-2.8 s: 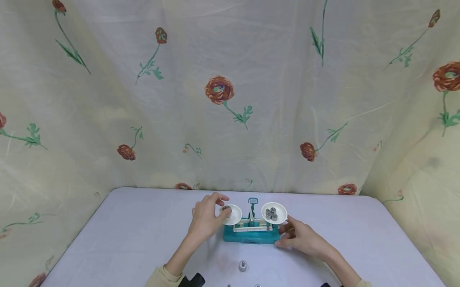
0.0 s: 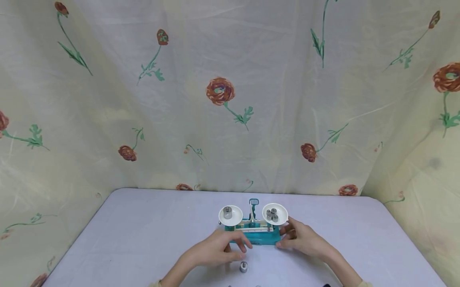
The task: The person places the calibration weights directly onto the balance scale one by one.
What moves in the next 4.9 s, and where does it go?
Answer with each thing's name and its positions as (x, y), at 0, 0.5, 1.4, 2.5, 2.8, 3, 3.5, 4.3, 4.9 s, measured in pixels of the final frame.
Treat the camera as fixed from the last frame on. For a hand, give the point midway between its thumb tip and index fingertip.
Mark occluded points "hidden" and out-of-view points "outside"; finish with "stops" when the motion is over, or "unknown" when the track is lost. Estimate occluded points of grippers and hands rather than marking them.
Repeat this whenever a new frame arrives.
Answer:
medium steel calibration weight: (244, 267) (244, 267) (244, 266) (245, 266) (244, 266) (245, 265) (246, 264) (245, 260) (245, 255)
left hand: (252, 245) (254, 250) (250, 258) (252, 260) (251, 260) (251, 258) (252, 256) (252, 253) (252, 250)

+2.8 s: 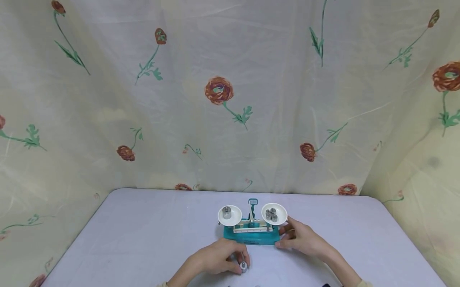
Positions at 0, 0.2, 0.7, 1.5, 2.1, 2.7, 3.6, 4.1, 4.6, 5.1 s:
medium steel calibration weight: (244, 266) (244, 265) (245, 264) (244, 260) (244, 255) (243, 250) (244, 244) (245, 240) (243, 230) (238, 221)
left hand: (250, 259) (250, 258) (251, 256) (251, 253) (251, 250) (249, 244) (251, 238) (252, 233) (249, 222) (245, 215)

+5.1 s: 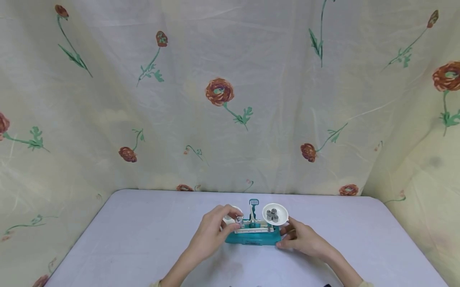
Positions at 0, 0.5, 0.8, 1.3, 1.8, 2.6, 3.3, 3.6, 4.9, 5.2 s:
medium steel calibration weight: (239, 221) (238, 216) (237, 215) (237, 212) (236, 211) (235, 212) (235, 212) (235, 212) hidden (235, 213)
left hand: (246, 215) (245, 211) (245, 210) (244, 206) (245, 206) (243, 207) (243, 208) (243, 208) (252, 217) (255, 223)

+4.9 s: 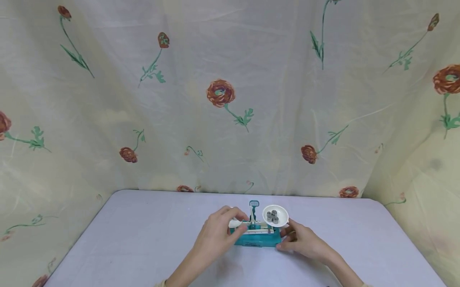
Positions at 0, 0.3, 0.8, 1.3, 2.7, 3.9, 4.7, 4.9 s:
left hand: (252, 219) (256, 224) (262, 239) (266, 259) (269, 273) (265, 283) (264, 274) (265, 269)

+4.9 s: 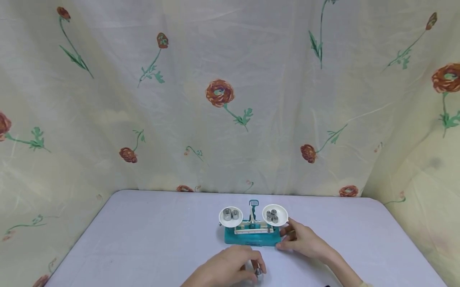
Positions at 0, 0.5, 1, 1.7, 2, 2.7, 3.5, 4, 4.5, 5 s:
medium steel calibration weight: (259, 273) (255, 257) (251, 243) (243, 227) (236, 219) (229, 219) stops
left hand: (264, 268) (262, 252) (258, 238) (249, 221) (244, 214) (236, 215) (236, 215) (237, 215) (240, 218) (242, 225)

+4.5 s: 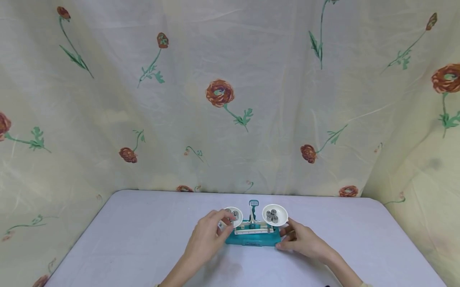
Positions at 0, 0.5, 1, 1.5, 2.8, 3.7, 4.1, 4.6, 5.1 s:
tiny steel calibration weight: hidden hidden hidden hidden hidden hidden (234, 283) (236, 263) (238, 238)
left hand: (239, 218) (242, 225) (248, 245) (245, 263) (239, 282) (238, 280) (240, 275) (243, 257) (244, 232)

